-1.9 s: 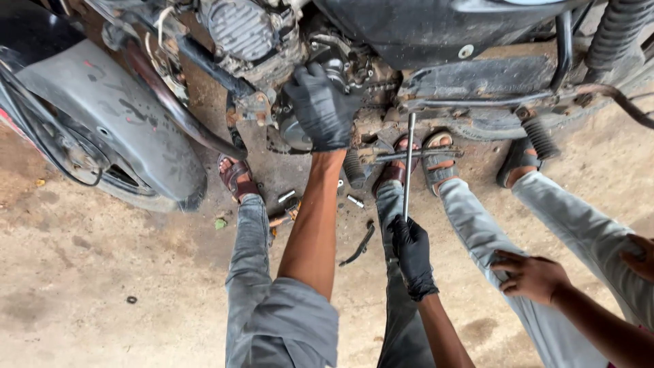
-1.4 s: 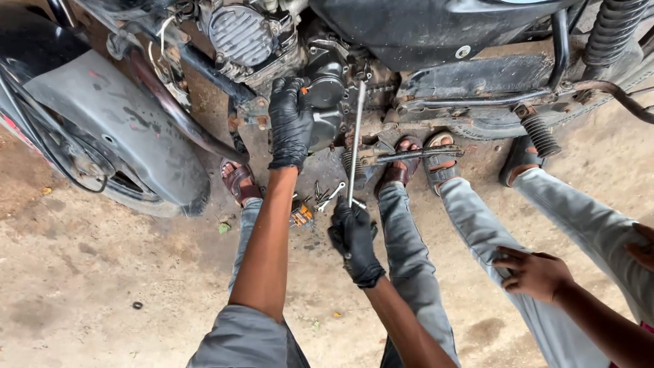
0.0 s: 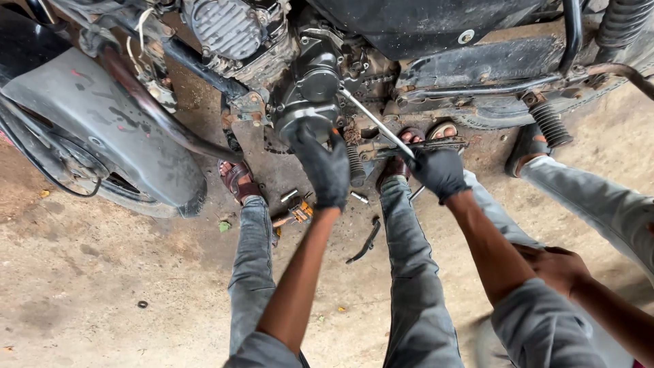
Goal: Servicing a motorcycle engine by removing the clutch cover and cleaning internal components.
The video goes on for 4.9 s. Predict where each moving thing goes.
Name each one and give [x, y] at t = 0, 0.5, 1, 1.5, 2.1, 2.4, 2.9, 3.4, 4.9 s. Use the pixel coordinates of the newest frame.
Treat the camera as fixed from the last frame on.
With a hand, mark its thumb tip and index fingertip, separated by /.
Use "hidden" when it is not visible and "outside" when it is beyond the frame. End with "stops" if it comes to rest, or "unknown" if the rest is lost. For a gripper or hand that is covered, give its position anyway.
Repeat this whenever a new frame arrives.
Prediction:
steel T-handle socket wrench: [383, 128] [351, 119] [290, 132] [336, 157] [346, 157] [361, 186] [349, 164] [347, 166] [336, 208]
left hand: [336, 129]/[305, 117] [354, 100]/[367, 100] [230, 140]/[239, 140] [283, 168]/[305, 172] [322, 177]/[343, 190] [343, 177]/[358, 193] [325, 196]/[343, 200] [309, 193]/[329, 201] [331, 176]/[348, 187]
right hand: [406, 159]/[411, 156] [381, 158]/[389, 156] [356, 122]/[366, 106] [360, 127]/[365, 124] [360, 117]/[363, 121] [358, 143]/[362, 142] [371, 126]/[373, 130] [364, 127]/[369, 133] [377, 140]/[384, 137]

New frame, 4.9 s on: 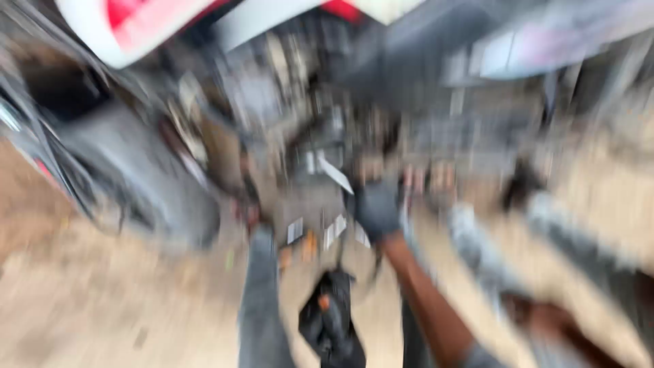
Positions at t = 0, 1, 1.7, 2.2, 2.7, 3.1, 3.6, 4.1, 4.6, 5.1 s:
steel T-handle socket wrench: [342, 240] [404, 163] [365, 151] [371, 114] [361, 125] [362, 115] [362, 122] [357, 115] [350, 133] [356, 136]
left hand: [340, 211]/[354, 221] [326, 241]/[316, 222] [303, 153]/[288, 137] [296, 161]/[283, 149] [296, 162]/[284, 151] [297, 164]/[285, 153] [294, 160]/[283, 150] [298, 162]/[286, 151] [301, 161]/[290, 151] [301, 164]/[292, 154]
right hand: [383, 178]/[389, 176] [413, 198]/[417, 169] [379, 152]/[359, 123] [394, 152]/[366, 113] [392, 159]/[362, 121] [393, 151]/[357, 117] [396, 157]/[356, 121] [390, 144]/[351, 112] [387, 146]/[344, 118] [387, 146]/[344, 120]

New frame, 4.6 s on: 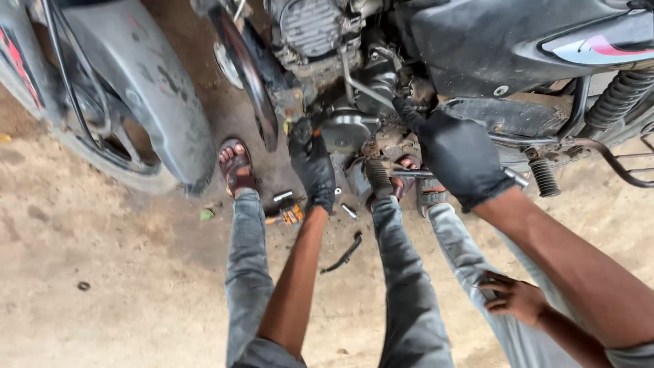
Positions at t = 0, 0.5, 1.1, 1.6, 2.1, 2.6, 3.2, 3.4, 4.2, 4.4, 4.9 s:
steel T-handle socket wrench: [401, 109] [405, 113] [387, 83] [384, 96] [387, 88] [359, 54] [359, 143] [345, 158] [407, 131] [412, 134] [395, 158]
left hand: [317, 131]/[308, 118] [316, 134]/[309, 122] [315, 136]/[307, 125] [348, 110]/[341, 100] [347, 69]/[344, 57] [335, 64]/[332, 58] [341, 84]/[339, 74] [334, 103]/[323, 88] [314, 149]/[329, 147] [344, 136]/[350, 141] [339, 122]/[339, 138]
right hand: [433, 130]/[402, 91] [432, 131]/[399, 94] [423, 116]/[386, 78] [414, 116]/[379, 84] [406, 100]/[392, 90] [361, 29]/[365, 30] [364, 220]/[363, 216] [372, 219]/[368, 210] [457, 133]/[448, 126] [457, 143]/[452, 130] [424, 184]/[425, 177]

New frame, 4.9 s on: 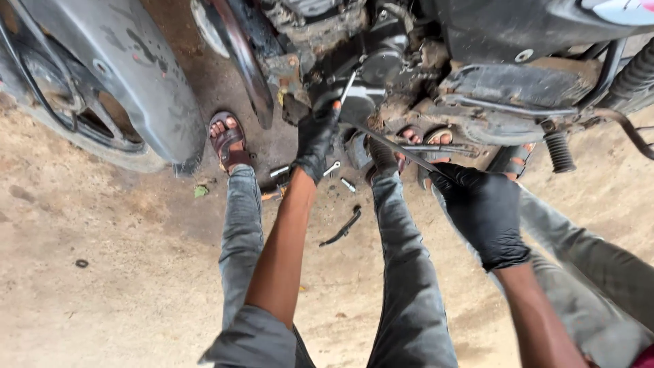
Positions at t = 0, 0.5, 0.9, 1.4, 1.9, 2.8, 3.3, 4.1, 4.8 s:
steel T-handle socket wrench: [401, 151] [383, 158] [364, 159] [359, 152] [486, 161] [426, 111] [408, 115] [399, 120] [401, 136]
left hand: [339, 108]/[338, 126] [333, 100]/[334, 105] [333, 97]/[327, 105] [329, 96]/[322, 97] [324, 89]/[320, 96] [302, 208]/[299, 213] stops
right hand: [435, 183]/[435, 175] [413, 189]/[419, 183] [391, 204]/[396, 201] [377, 189]/[367, 196] [464, 190]/[451, 190] [455, 169]/[456, 131] [436, 161]/[431, 130] [441, 164]/[433, 126] [447, 176]/[431, 136]

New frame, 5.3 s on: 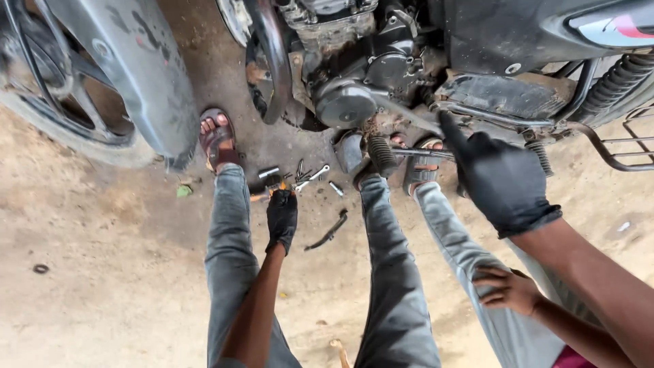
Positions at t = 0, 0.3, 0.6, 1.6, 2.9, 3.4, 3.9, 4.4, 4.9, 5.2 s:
steel T-handle socket wrench: [419, 121] [439, 147] [430, 139] [415, 138] [428, 124] [473, 140] [440, 127] [428, 124] [436, 128] [429, 125]
right hand: [465, 168]/[444, 121] [448, 192]/[447, 187] [422, 175]/[408, 165] [413, 172]/[401, 172] [405, 177]/[396, 175] [436, 172]/[434, 157] [424, 170]/[425, 156] [429, 171]/[421, 168] [430, 171]/[431, 160] [429, 172]/[432, 158]

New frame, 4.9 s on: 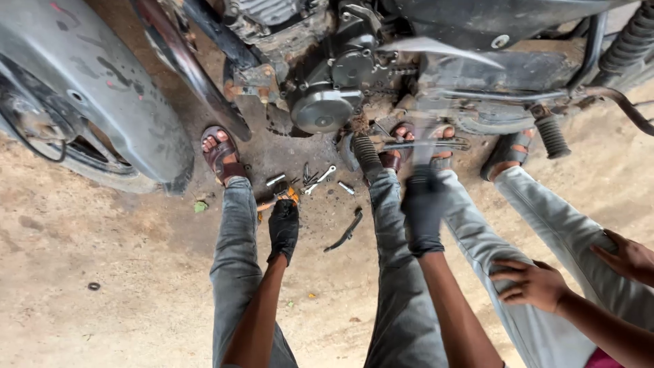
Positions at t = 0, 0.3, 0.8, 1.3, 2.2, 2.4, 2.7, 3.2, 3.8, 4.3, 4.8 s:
steel T-handle socket wrench: [424, 123] [416, 120] [365, 141] [445, 177] [435, 183] [430, 150] [384, 100] [363, 111] [401, 136] [264, 73] [238, 106]
left hand: [295, 206]/[294, 206] [295, 206]/[293, 207] [304, 187]/[300, 181] [373, 49]/[346, 50] [359, 28]/[365, 31] [363, 40]/[361, 26] [371, 56]/[344, 31] [353, 33]/[363, 20] [392, 125]/[381, 106] [236, 50]/[228, 49] [237, 76]/[220, 78]
right hand: [424, 170]/[425, 157] [423, 170]/[426, 154] [378, 186]/[381, 173] [430, 214]/[425, 198] [423, 219]/[417, 205] [415, 189]/[408, 180] [377, 146]/[380, 130] [347, 154]/[343, 152] [456, 91]/[421, 88] [376, 169]/[368, 174] [467, 260]/[449, 262]

